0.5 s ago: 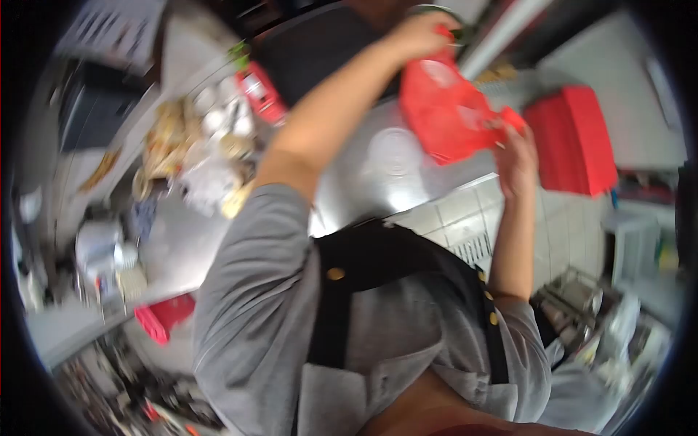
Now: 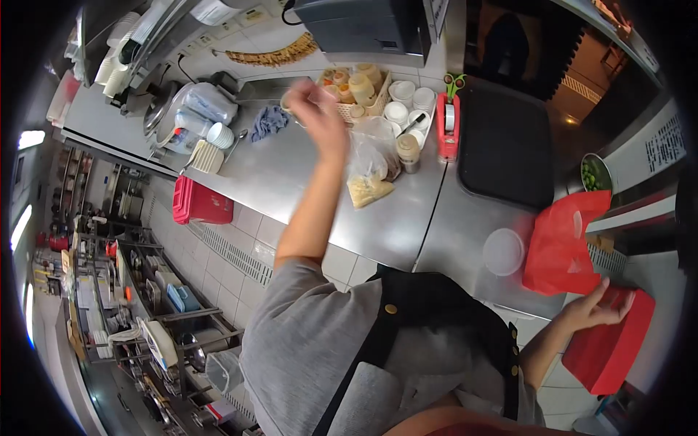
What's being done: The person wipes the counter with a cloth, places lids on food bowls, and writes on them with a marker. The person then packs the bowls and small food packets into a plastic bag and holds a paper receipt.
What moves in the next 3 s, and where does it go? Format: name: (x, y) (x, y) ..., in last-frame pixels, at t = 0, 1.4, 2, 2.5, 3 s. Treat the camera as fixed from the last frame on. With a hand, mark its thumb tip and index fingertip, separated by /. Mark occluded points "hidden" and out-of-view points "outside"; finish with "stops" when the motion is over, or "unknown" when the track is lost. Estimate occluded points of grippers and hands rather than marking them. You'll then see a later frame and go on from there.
white paper receipt: hidden (456, 247) (455, 248) (452, 227) (385, 222)
left hand: (332, 90)/(312, 85) (430, 256)/(446, 251) (428, 260)/(445, 254) (444, 231)/(449, 221) (377, 230)/(378, 219)
right hand: (608, 278)/(629, 291) (441, 261)/(459, 240) (441, 262)/(459, 240) (439, 243)/(448, 223) (440, 128)/(444, 137)

